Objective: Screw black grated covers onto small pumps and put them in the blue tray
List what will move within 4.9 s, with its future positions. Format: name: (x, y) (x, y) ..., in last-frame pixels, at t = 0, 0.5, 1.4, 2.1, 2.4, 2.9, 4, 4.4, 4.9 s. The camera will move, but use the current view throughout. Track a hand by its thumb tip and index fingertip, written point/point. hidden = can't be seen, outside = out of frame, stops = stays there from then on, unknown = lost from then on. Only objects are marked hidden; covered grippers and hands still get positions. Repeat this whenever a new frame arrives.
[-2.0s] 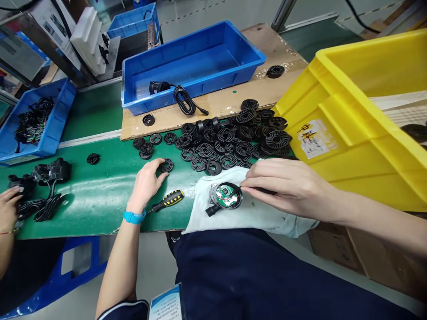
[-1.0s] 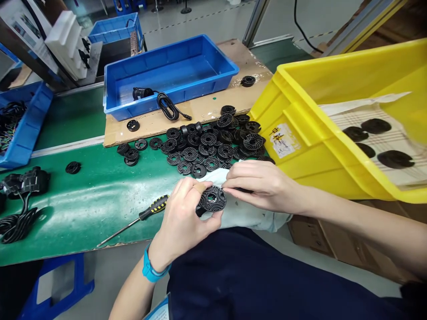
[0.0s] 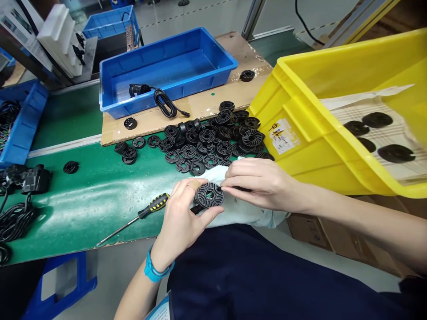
yellow and black screwdriver: (147, 211) (146, 209) hidden (193, 206) (193, 206) (186, 222) (142, 182) (145, 187) (145, 187)
left hand: (224, 207)/(212, 182) (154, 211)/(151, 200) unknown
right hand: (224, 188)/(224, 190) (223, 187)/(224, 190) (226, 186)/(223, 189) (223, 187)/(222, 191) (223, 187)/(221, 190) (225, 185)/(222, 188) (225, 185)/(223, 187) (223, 184)/(218, 185) (219, 188)/(212, 182)

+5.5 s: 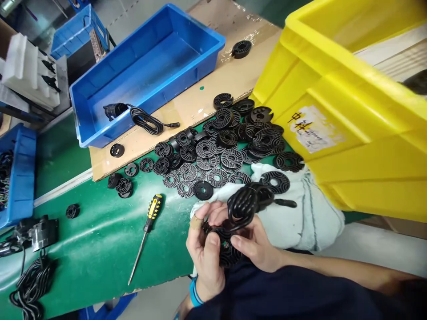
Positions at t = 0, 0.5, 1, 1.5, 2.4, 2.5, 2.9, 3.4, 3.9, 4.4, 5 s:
small black pump with cord: (222, 246) (220, 246) (220, 248) (225, 253) (206, 272) (189, 252) (95, 77) (134, 106) (132, 102) stops
round black grated cover: (222, 244) (220, 244) (219, 245) (226, 248) (215, 279) (197, 259) (95, 76) (135, 104) (133, 100) stops
small black pump with cord: (43, 233) (43, 233) (43, 233) (43, 233) (43, 233) (43, 233) (43, 233) (43, 233) (37, 247) (108, 245) (228, 240)
left hand: (211, 233)/(205, 206) (225, 252)/(212, 207) (225, 253)/(207, 219) (207, 242)/(210, 212) (192, 257)/(207, 266) (177, 242)/(187, 247) (102, 90)/(94, 65) (66, 174)/(60, 174) (25, 255)/(16, 260) unknown
right hand: (231, 238)/(215, 228) (224, 241)/(204, 226) (219, 242)/(203, 233) (223, 233)/(203, 226) (236, 259)/(224, 233) (213, 249)/(203, 219) (111, 76)/(114, 67) (143, 101)/(143, 93) (81, 156)/(72, 147) outside (266, 303)/(224, 243)

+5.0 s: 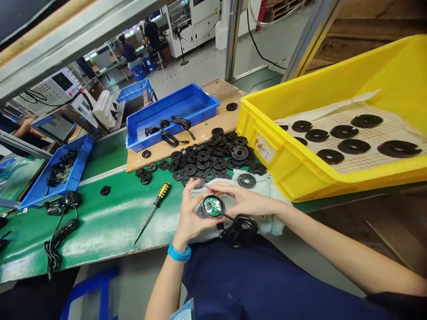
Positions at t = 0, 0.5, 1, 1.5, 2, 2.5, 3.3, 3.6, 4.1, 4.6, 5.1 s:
left hand: (225, 221)/(213, 194) (217, 220)/(209, 197) (226, 229)/(216, 201) (222, 221)/(208, 193) (221, 217)/(210, 192) (221, 214)/(211, 193) (223, 214)/(209, 197) (223, 214)/(209, 198) (225, 213)/(210, 196) (222, 217)/(210, 194) (212, 210)/(206, 193)
right hand: (220, 215)/(205, 196) (223, 205)/(228, 210) (219, 193)/(218, 205) (210, 192)/(216, 197) (205, 191)/(215, 198) (208, 191)/(217, 201) (204, 194)/(211, 202) (204, 195)/(211, 202) (205, 194)/(212, 201) stops

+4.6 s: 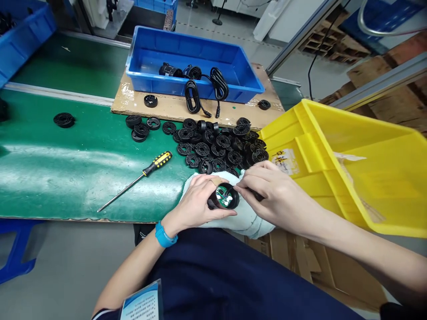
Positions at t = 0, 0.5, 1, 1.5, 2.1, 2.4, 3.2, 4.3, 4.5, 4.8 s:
round black grated cover: (193, 160) (193, 160) (193, 160) (193, 160) (193, 160) (193, 160) (193, 160) (189, 167) (189, 171) (174, 180)
left hand: (239, 217)/(232, 186) (230, 205)/(233, 184) (232, 206)/(231, 196) (233, 206)/(232, 197) (233, 206)/(232, 182) (244, 228)/(231, 174) (187, 170)/(178, 155) (186, 173)/(186, 171) (186, 177)/(193, 167) (179, 191)/(174, 166)

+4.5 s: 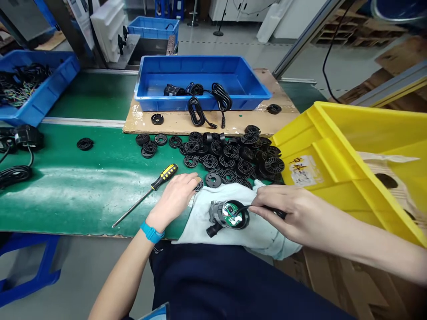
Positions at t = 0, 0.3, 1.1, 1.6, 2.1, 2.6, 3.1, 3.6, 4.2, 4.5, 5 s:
round black grated cover: (197, 185) (183, 194) (182, 202) (233, 212) (233, 212) (234, 212) (234, 214) (234, 214) stops
left hand: (194, 192)/(201, 182) (188, 206)/(182, 181) (181, 209)/(183, 193) (238, 220)/(228, 202) (238, 218)/(233, 203) (250, 230)/(239, 198) (248, 222)/(252, 197) (229, 210)/(240, 194) (245, 228)/(239, 193) (247, 227)/(245, 198) (174, 184)/(167, 173)
right hand: (251, 204)/(256, 217) (251, 201)/(258, 216) (251, 201)/(259, 215) (251, 201)/(263, 216) (251, 200)/(262, 216) (250, 201)/(259, 216) (250, 202)/(258, 215) (249, 204)/(259, 217) (250, 203)/(259, 217) (252, 204)/(261, 217) (251, 203)/(265, 218)

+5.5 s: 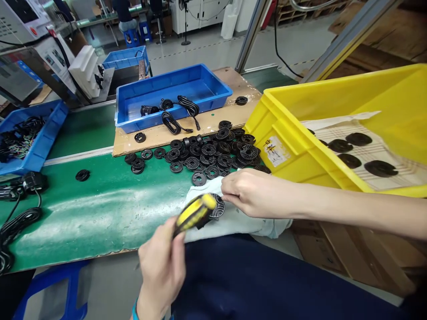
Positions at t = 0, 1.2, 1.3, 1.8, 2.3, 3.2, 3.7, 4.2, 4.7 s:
yellow and black screwdriver: (180, 225) (146, 196) (146, 198) (146, 198) (146, 198) (146, 198) (152, 201) (183, 255) (182, 226)
round black grated cover: (215, 207) (208, 202) (208, 201) (212, 204) (219, 207) (214, 208) (216, 209) (218, 208) (220, 208)
left hand: (173, 238)/(171, 222) (154, 198)/(149, 191) (178, 199)/(174, 185) (223, 204)/(221, 190) (229, 213)/(228, 192) (221, 217)/(206, 183) (153, 208)/(151, 202) (181, 251)/(184, 227) (183, 235)/(186, 217)
right hand: (224, 193)/(237, 203) (223, 193)/(234, 203) (222, 193)/(234, 204) (226, 192)/(224, 197) (226, 200)/(208, 189) (219, 203)/(205, 198) (217, 201)/(204, 199) (218, 200)/(204, 199) (221, 200)/(201, 195)

